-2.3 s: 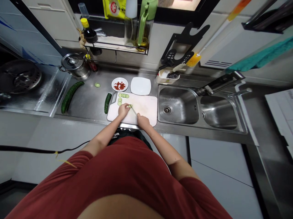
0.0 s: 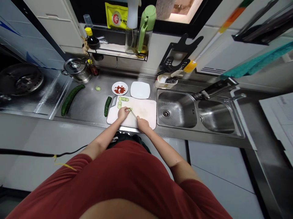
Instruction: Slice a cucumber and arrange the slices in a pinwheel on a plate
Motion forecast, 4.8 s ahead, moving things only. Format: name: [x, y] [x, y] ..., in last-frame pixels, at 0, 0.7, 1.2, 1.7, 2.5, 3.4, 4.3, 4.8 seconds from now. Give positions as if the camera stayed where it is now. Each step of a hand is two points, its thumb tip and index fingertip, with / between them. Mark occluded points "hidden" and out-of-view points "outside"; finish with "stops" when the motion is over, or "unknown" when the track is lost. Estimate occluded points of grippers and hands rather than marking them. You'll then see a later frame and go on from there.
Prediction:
kitchen knife: [136, 117] [136, 116] [137, 115] [137, 116] [139, 119] [146, 113] stops
cucumber slice: [130, 109] [130, 110] [130, 109] [130, 110] [130, 109] [130, 109] [122, 110] [120, 108]
left hand: [129, 111]/[129, 109] [129, 111]/[129, 109] [129, 111]/[129, 109] [129, 111]/[129, 109] [129, 111]/[129, 108] [129, 111]/[129, 108] [122, 110]/[121, 110] [117, 109]/[118, 109]
right hand: [140, 122]/[138, 119] [141, 122]/[138, 119] [142, 118]/[139, 118] [141, 119]/[139, 118] [144, 124]/[141, 121] [148, 118]/[149, 117] stops

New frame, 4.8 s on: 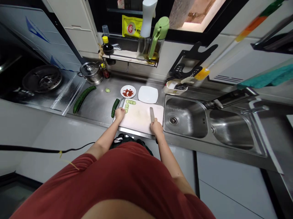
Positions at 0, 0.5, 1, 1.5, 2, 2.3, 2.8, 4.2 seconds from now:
kitchen knife: [152, 117] [152, 118] [152, 117] [152, 117] [152, 117] [152, 117] [151, 117] [141, 121]
cucumber slice: [134, 103] [134, 103] [134, 103] [135, 103] [135, 104] [136, 109] [136, 112] [136, 112]
left hand: [124, 111]/[124, 111] [124, 111]/[124, 110] [130, 106]/[131, 103] [133, 103]/[134, 102] [134, 104]/[134, 103] [135, 109]/[134, 108] [134, 112]/[135, 111] [133, 111]/[134, 110]
right hand: [153, 123]/[154, 121] [153, 123]/[154, 121] [153, 123]/[154, 121] [153, 123]/[154, 121] [153, 123]/[154, 121] [153, 123]/[154, 121] [152, 123]/[153, 121] [146, 128]/[144, 125]

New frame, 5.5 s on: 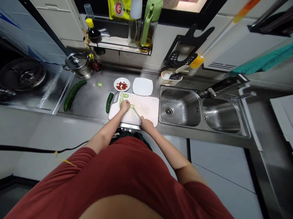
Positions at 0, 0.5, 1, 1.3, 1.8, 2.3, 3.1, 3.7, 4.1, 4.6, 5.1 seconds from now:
kitchen knife: [139, 116] [137, 113] [137, 113] [138, 115] [138, 114] [137, 113] [139, 116] [140, 117] [149, 109] stops
right hand: [144, 123]/[142, 120] [142, 121]/[140, 117] [141, 120]/[139, 116] [143, 123]/[141, 119] [142, 121]/[140, 117] [141, 120]/[139, 116] [144, 124]/[142, 120] [144, 123]/[144, 121] [150, 116]/[151, 114] [148, 116]/[149, 113] [148, 116]/[149, 113]

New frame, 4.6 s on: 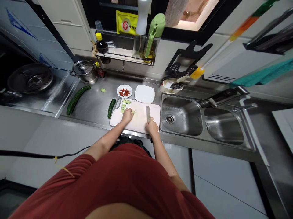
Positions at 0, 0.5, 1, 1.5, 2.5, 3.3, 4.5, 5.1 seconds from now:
kitchen knife: [149, 116] [148, 116] [148, 116] [148, 116] [148, 115] [139, 121] [140, 120] [138, 118]
cucumber slice: [133, 113] [132, 114] [122, 114] hidden hidden hidden hidden hidden
cucumber slice: [129, 102] [129, 102] [129, 102] [129, 102] [133, 111] stops
left hand: [132, 113]/[132, 112] [131, 114]/[130, 114] [120, 114]/[121, 113] [128, 104]/[128, 101] [132, 110]/[133, 110] stops
right hand: [149, 123]/[150, 120] [149, 123]/[150, 120] [149, 123]/[150, 120] [148, 123]/[149, 120] [148, 122]/[149, 119] [143, 128]/[142, 124] [145, 126]/[142, 123] [144, 124]/[141, 121]

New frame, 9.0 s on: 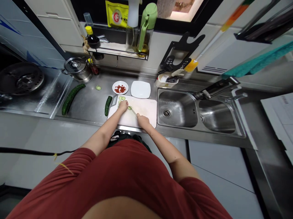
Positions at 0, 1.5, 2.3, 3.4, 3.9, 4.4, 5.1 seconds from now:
kitchen knife: [136, 113] [143, 113] [145, 111] stops
cucumber slice: [130, 108] [130, 108] [129, 112] [119, 112] [119, 112] [119, 113] hidden
cucumber slice: [123, 98] [123, 98] [123, 98] [123, 98] [123, 98] [124, 99] [132, 108]
left hand: [128, 106]/[128, 105] [129, 108]/[130, 107] [129, 112]/[128, 112] [121, 112]/[118, 110] [122, 104]/[121, 100] [124, 100]/[123, 98] [131, 109]/[133, 110]
right hand: [141, 119]/[138, 117] [145, 121]/[145, 118] [146, 117]/[147, 114] stops

